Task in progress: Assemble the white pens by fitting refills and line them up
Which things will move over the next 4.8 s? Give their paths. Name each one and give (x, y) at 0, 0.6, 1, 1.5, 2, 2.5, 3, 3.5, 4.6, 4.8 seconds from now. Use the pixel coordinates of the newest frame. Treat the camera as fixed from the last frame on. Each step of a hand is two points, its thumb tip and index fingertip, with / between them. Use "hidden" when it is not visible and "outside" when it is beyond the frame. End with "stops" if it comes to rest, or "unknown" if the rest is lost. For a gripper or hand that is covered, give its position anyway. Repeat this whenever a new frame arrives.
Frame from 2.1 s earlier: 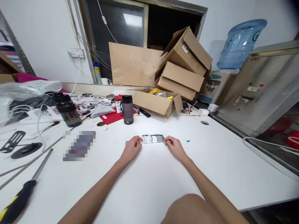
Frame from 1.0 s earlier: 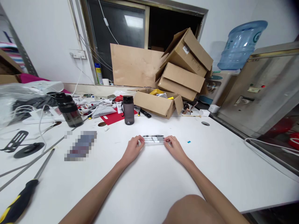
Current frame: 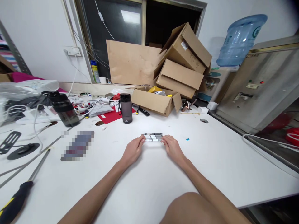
thin pen refill: hidden hidden hidden hidden hidden (161, 138) (163, 134) (164, 133) (162, 135) (164, 132)
left hand: (144, 139)/(146, 143) (143, 137)/(143, 145) (143, 137)/(144, 144) (144, 137)/(145, 144) (143, 138)/(144, 145) (142, 136)/(143, 144) (140, 136)/(141, 143) stops
right hand: (163, 140)/(159, 143) (160, 140)/(158, 141) (160, 141)/(158, 142) (160, 142)/(158, 140) (160, 140)/(158, 143) (162, 139)/(162, 137) (167, 135)/(167, 133) (169, 134)/(169, 133) (167, 133)/(165, 138) (171, 131)/(170, 135)

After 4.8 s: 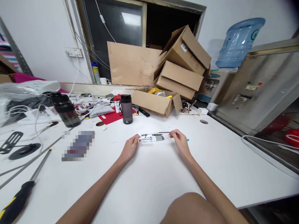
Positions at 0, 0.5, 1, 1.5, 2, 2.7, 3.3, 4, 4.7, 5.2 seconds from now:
right hand: (172, 132)/(170, 136) (172, 132)/(169, 132) (172, 132)/(169, 132) (171, 132)/(168, 132) (171, 132)/(168, 133) (171, 132)/(169, 133) (176, 130)/(174, 137) (174, 130)/(174, 138) (164, 137)/(163, 140) (163, 139)/(162, 144)

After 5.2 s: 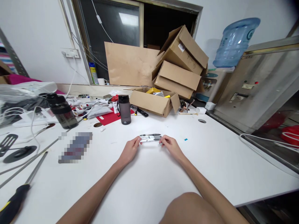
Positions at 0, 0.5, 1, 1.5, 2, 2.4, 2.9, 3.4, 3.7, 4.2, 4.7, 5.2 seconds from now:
right hand: (161, 139)/(160, 144) (161, 138)/(159, 144) (166, 136)/(163, 137) (167, 136)/(164, 136) (166, 136)/(163, 137) (167, 136)/(164, 136) (164, 138)/(160, 138) (161, 140)/(158, 140) (161, 138)/(158, 140) (161, 141)/(158, 139) stops

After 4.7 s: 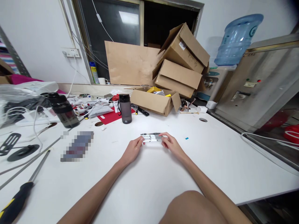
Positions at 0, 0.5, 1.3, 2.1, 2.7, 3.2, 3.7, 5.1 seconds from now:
white pen with grey grip: (152, 140) (152, 140) (152, 141) (153, 141) (154, 139) (151, 139) (147, 153) (172, 141)
left hand: (143, 138)/(144, 145) (143, 137)/(144, 145) (144, 138)/(144, 146) (144, 138)/(145, 146) (146, 139)/(146, 146) (146, 136)/(148, 137) (154, 145)/(153, 148) (152, 150)/(153, 152)
right hand: (163, 139)/(159, 137) (162, 140)/(159, 137) (162, 140)/(158, 138) (162, 140)/(159, 138) (164, 138)/(163, 137) (159, 142)/(156, 141) (157, 142)/(155, 140) (180, 130)/(182, 129)

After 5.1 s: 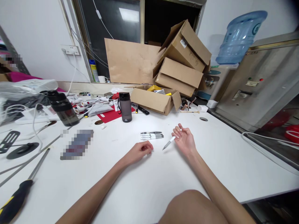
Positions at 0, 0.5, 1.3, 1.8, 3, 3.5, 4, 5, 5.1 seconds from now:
white pen with grey grip: (172, 139) (174, 138) (174, 137) (175, 137) (155, 137) (156, 146) (157, 137) (154, 153) (155, 153)
left hand: (152, 149)/(154, 151) (151, 151)/(153, 152) (152, 150)/(154, 151) (152, 150)/(154, 152) (154, 143)/(155, 142) (156, 146)/(156, 148) (148, 137)/(147, 138) (146, 158)/(147, 154) (146, 154)/(146, 151)
right hand: (180, 129)/(182, 128) (182, 127)/(184, 126) (184, 126)/(185, 125) (184, 127)/(186, 125) (162, 141)/(160, 138) (160, 146)/(158, 147) (167, 134)/(165, 136) (164, 153)/(163, 153) (164, 150)/(163, 152)

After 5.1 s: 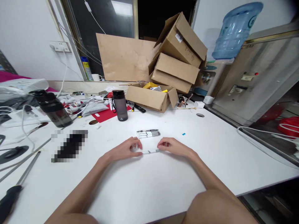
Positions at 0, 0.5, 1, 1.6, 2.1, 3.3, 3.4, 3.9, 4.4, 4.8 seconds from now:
left hand: (141, 153)/(142, 150) (108, 131)/(105, 127) (112, 131)/(111, 126) (131, 137)/(134, 138) (137, 140)/(138, 141) (140, 137)/(144, 134) (140, 137)/(143, 134) (142, 138)/(142, 137) (141, 138)/(144, 139) (141, 140)/(142, 145)
right hand: (160, 148)/(159, 150) (161, 143)/(159, 149) (161, 141)/(160, 148) (166, 135)/(163, 134) (164, 137)/(161, 135) (164, 134)/(163, 132) (164, 135)/(161, 133) (160, 137)/(158, 138) (159, 140)/(158, 146) (163, 138)/(161, 146)

